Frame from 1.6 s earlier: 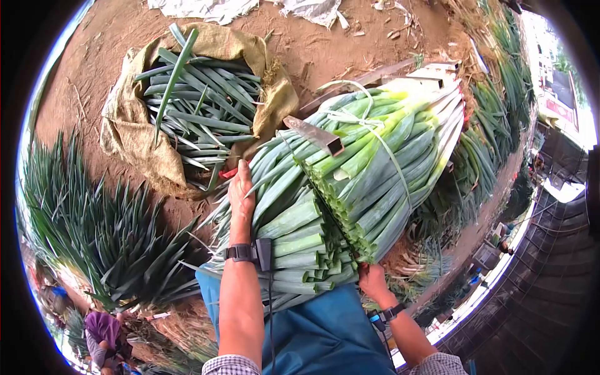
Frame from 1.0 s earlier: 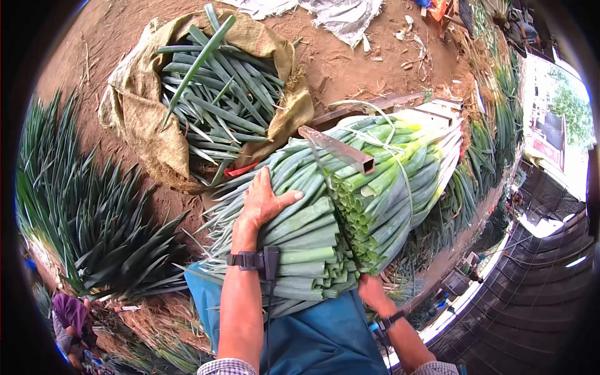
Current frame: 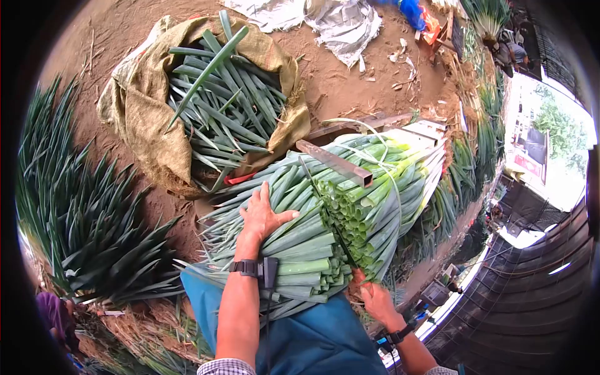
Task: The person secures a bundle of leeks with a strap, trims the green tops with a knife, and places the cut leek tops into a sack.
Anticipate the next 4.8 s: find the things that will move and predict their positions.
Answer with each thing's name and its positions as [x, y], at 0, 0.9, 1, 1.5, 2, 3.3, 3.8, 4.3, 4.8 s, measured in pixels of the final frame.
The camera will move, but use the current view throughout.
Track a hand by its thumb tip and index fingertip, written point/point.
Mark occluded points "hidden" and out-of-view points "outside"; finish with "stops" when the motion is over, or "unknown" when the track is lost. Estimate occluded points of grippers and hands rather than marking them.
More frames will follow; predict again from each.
long knife with red handle: [331, 219] [315, 210] [323, 229] [346, 274] hidden hidden hidden [327, 336] [294, 308]
large bunch of leek tops: [281, 242] [279, 248] [281, 249] [280, 255] [277, 255] [285, 255] [284, 254] [272, 262] [264, 275]
left hand: [298, 218]/[263, 183] [287, 223]/[262, 193] [285, 225]/[262, 193] [268, 217]/[262, 206] [251, 223]/[257, 222] [268, 211]/[272, 212] [268, 214]/[272, 215] [248, 229]/[252, 228] [250, 231]/[248, 228]
right hand: [362, 290]/[365, 287] [351, 280]/[352, 268] [357, 292]/[360, 284] [357, 292]/[362, 292] [331, 270]/[332, 263] [324, 263]/[324, 256] [324, 258]/[323, 253] [326, 351]/[327, 345] [301, 310]/[303, 308]

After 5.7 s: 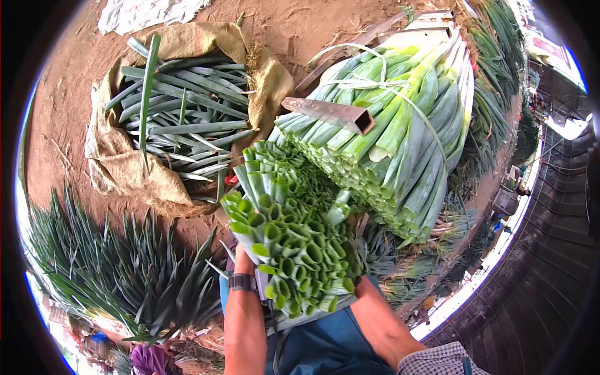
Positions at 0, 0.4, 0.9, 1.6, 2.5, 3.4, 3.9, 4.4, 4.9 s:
large bunch of leek tops: [292, 239] [296, 229] [268, 222] [207, 142] [215, 112] [231, 116] [225, 116] [222, 122] [217, 121]
burlap sack: [183, 117] [183, 117] [183, 117] [183, 117] [183, 117] [183, 117] [183, 117] [183, 117] [166, 127]
few loose leek leaves: hidden hidden hidden [152, 210] [152, 210] [156, 218] [139, 125] hidden hidden
left hand: [254, 225]/[263, 219] [256, 230]/[264, 222] [210, 222]/[223, 214] [134, 153]/[151, 144] [201, 145]/[179, 133] [147, 213]/[151, 217] [134, 139]/[132, 141] [139, 169]/[138, 174] [135, 205]/[139, 206]
right hand: [332, 240]/[328, 236] [326, 239]/[321, 235] [287, 229]/[283, 223] [248, 144]/[241, 144] [197, 121]/[199, 126] [219, 119]/[218, 124] [220, 125]/[226, 130] [218, 124]/[226, 120] [218, 119]/[218, 121]

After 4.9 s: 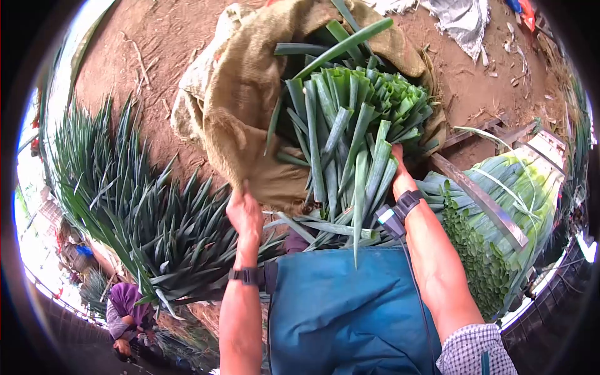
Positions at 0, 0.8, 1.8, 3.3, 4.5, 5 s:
large bunch of leek tops: [354, 131] [339, 129] [341, 139] stops
burlap sack: [291, 103] [294, 115] [289, 129] [293, 138] [364, 131] [364, 131]
left hand: [244, 183]/[243, 184] [270, 271]/[286, 263] [263, 276]/[258, 259] [255, 277]/[253, 265] [396, 279]/[392, 264] [411, 202]/[413, 190]
right hand: [377, 140]/[373, 141] [267, 163]/[277, 161] [272, 133]/[278, 124] [404, 208]/[392, 216] [428, 316]/[427, 313] [403, 335]/[399, 333]

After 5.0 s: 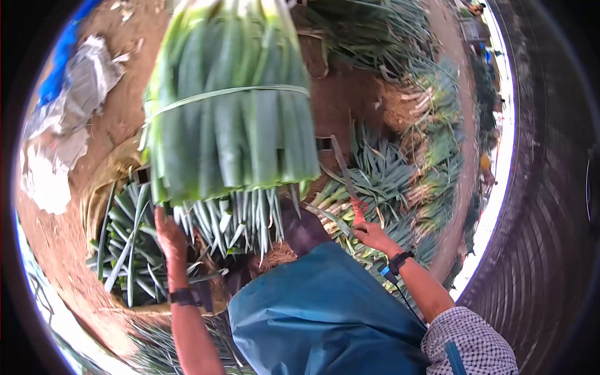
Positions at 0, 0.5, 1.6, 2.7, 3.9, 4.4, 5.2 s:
long knife with red handle: [348, 183] [351, 176] [419, 159] [244, 165] [257, 166] [245, 169] [259, 154]
smaller bunch of leek tops: [234, 220] [253, 225] [235, 230] [232, 192] [233, 195] [236, 193] [243, 186]
left hand: [171, 219]/[167, 211] [229, 259]/[222, 253] [294, 208]/[286, 190] [181, 198]/[190, 197] [171, 193]/[189, 183] [194, 205]/[201, 193] [211, 202]/[203, 195]
right hand: [354, 231]/[354, 231] [363, 206]/[364, 201] [407, 212]/[407, 211] [304, 201]/[306, 191] [307, 214]/[305, 201] [306, 223]/[308, 212] [312, 203]/[315, 183]

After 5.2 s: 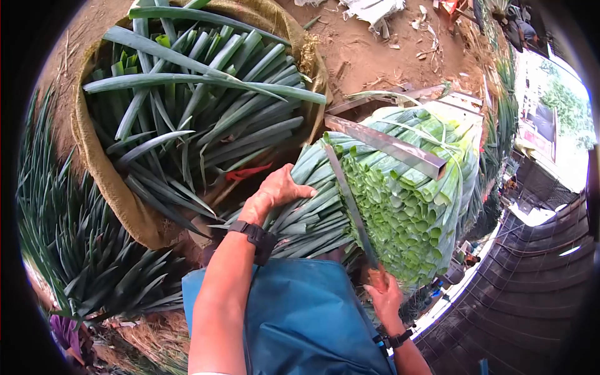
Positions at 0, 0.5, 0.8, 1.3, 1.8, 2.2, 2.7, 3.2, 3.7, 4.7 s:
long knife with red handle: [354, 214] [350, 209] [348, 205] [349, 220] [353, 229] [355, 231] [354, 234] [337, 209] [344, 220] [321, 194]
smaller bunch of leek tops: [309, 208] [308, 209] [307, 206] [308, 213] [311, 205] [315, 212] [313, 213] [311, 213] [313, 218] [305, 230]
left hand: [314, 195]/[296, 172] [311, 194]/[294, 173] [311, 195]/[294, 171] [311, 204]/[299, 182] [302, 160]/[299, 167] [310, 160]/[307, 175] [315, 180]/[318, 186] [297, 195]/[307, 196] [290, 200]/[299, 202] [280, 226]/[285, 228]
right hand: [365, 286]/[378, 278] [368, 277]/[374, 269] [371, 274]/[382, 264] [364, 275]/[373, 272] [359, 264]/[369, 257] [362, 272]/[369, 271] [367, 279]/[373, 272] [355, 258]/[355, 248] [363, 275]/[363, 266] [366, 284]/[366, 274]

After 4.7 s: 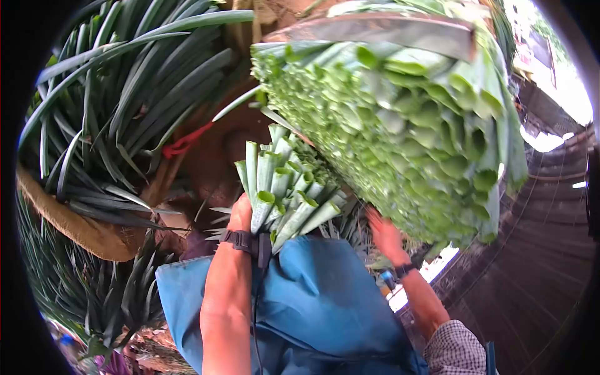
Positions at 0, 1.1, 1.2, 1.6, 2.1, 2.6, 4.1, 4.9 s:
smaller bunch of leek tops: [289, 187] [257, 200] [259, 198] [253, 208] [152, 127] [109, 60] [102, 70] [112, 81]
burlap sack: [122, 117] [122, 117] [122, 117] [122, 117] [122, 117] [122, 117] [121, 89] [123, 109]
left hand: [255, 191]/[263, 190] [227, 209]/[236, 207] [230, 207]/[239, 204] [228, 214]/[240, 210] [75, 139]/[100, 132] [90, 138]/[53, 101] [78, 177]/[52, 129] [156, 170]/[157, 162]
right hand: [379, 238]/[378, 225] [322, 258]/[322, 238] [296, 247]/[293, 223] [270, 246]/[254, 218] [169, 154]/[164, 138] [71, 109]/[85, 106] [119, 102]/[141, 89] [218, 181]/[226, 176]

